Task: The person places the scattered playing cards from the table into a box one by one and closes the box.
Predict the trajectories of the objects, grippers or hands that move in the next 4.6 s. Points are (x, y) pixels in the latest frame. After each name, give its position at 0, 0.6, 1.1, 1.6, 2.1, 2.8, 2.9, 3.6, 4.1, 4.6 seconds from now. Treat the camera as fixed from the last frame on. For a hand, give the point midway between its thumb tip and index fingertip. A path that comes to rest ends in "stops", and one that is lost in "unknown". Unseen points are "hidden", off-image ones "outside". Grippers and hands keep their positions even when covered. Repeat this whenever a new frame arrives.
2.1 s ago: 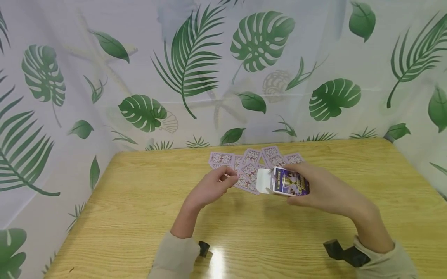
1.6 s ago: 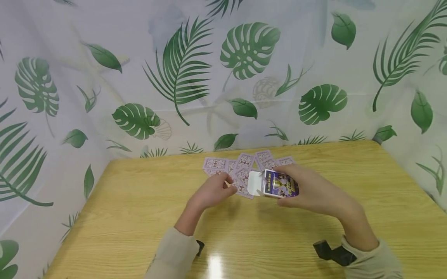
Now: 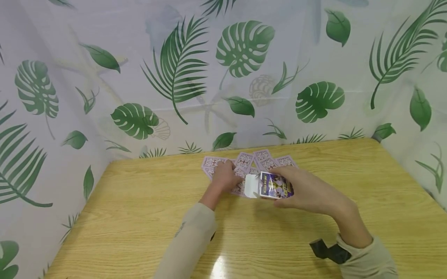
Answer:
playing card with patterned back: (237, 174) (229, 174) (222, 168) (234, 178) (236, 180) (237, 179) (237, 180) (241, 184) (241, 182) (244, 181)
left hand: (244, 171) (227, 165) (218, 158) (228, 167) (228, 170) (228, 168) (229, 169) (232, 176) stops

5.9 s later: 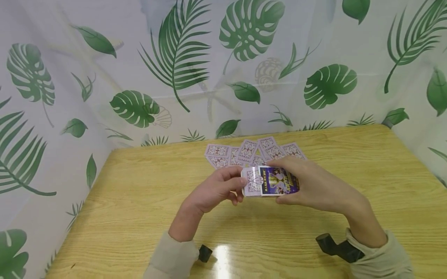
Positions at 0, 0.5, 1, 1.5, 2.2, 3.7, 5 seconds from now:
purple playing card box: (279, 181) (277, 181) (275, 181) (273, 184) (272, 183) (269, 183) (277, 176)
left hand: (254, 177) (255, 177) (256, 177) (255, 179) (253, 179) (259, 179) (222, 154)

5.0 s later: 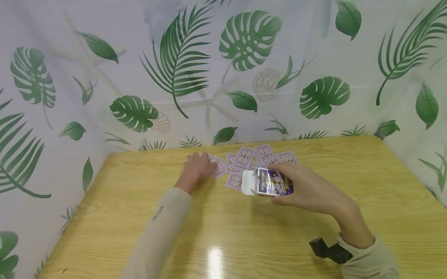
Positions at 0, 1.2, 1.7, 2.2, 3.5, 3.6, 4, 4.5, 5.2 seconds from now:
playing card with patterned back: hidden (205, 186) (210, 193) (218, 173) (235, 182) (235, 182) (236, 180) (237, 181) (246, 182)
left hand: (219, 160) (208, 181) (207, 184) (214, 165) (229, 171) (230, 171) (230, 171) (230, 170) (236, 178)

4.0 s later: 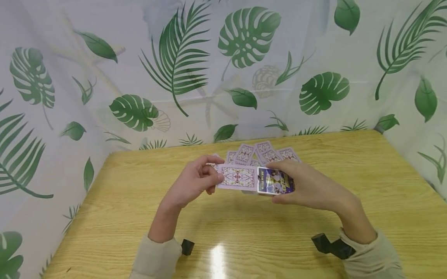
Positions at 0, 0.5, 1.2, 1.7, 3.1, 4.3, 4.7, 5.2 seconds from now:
purple playing card box: (275, 181) (275, 181) (275, 180) (274, 182) (271, 187) stops
playing card with patterned back: (237, 177) (238, 178) (247, 179) (249, 181) (248, 188) stops
left hand: (231, 168) (231, 167) (237, 175) (240, 178) (246, 179) (249, 185) stops
right hand: (272, 179) (271, 179) (270, 180) (269, 181) (267, 184) stops

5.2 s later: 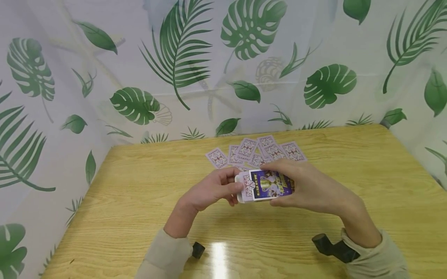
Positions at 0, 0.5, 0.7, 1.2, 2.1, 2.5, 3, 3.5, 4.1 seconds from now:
left hand: (250, 182) (253, 180) (254, 180) (255, 182) (257, 181) (257, 181) (257, 179) (260, 183) (254, 177)

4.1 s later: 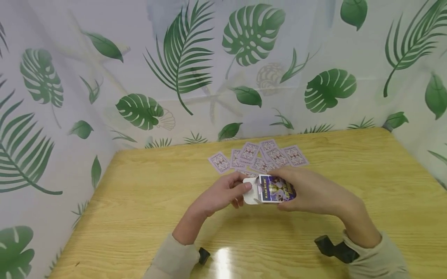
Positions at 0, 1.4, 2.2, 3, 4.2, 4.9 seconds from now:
playing card with patterned back: (220, 162) (219, 172) (211, 192) (234, 187) (238, 183) (240, 184)
left hand: (255, 180) (224, 172) (209, 185) (223, 185) (226, 184) (227, 186)

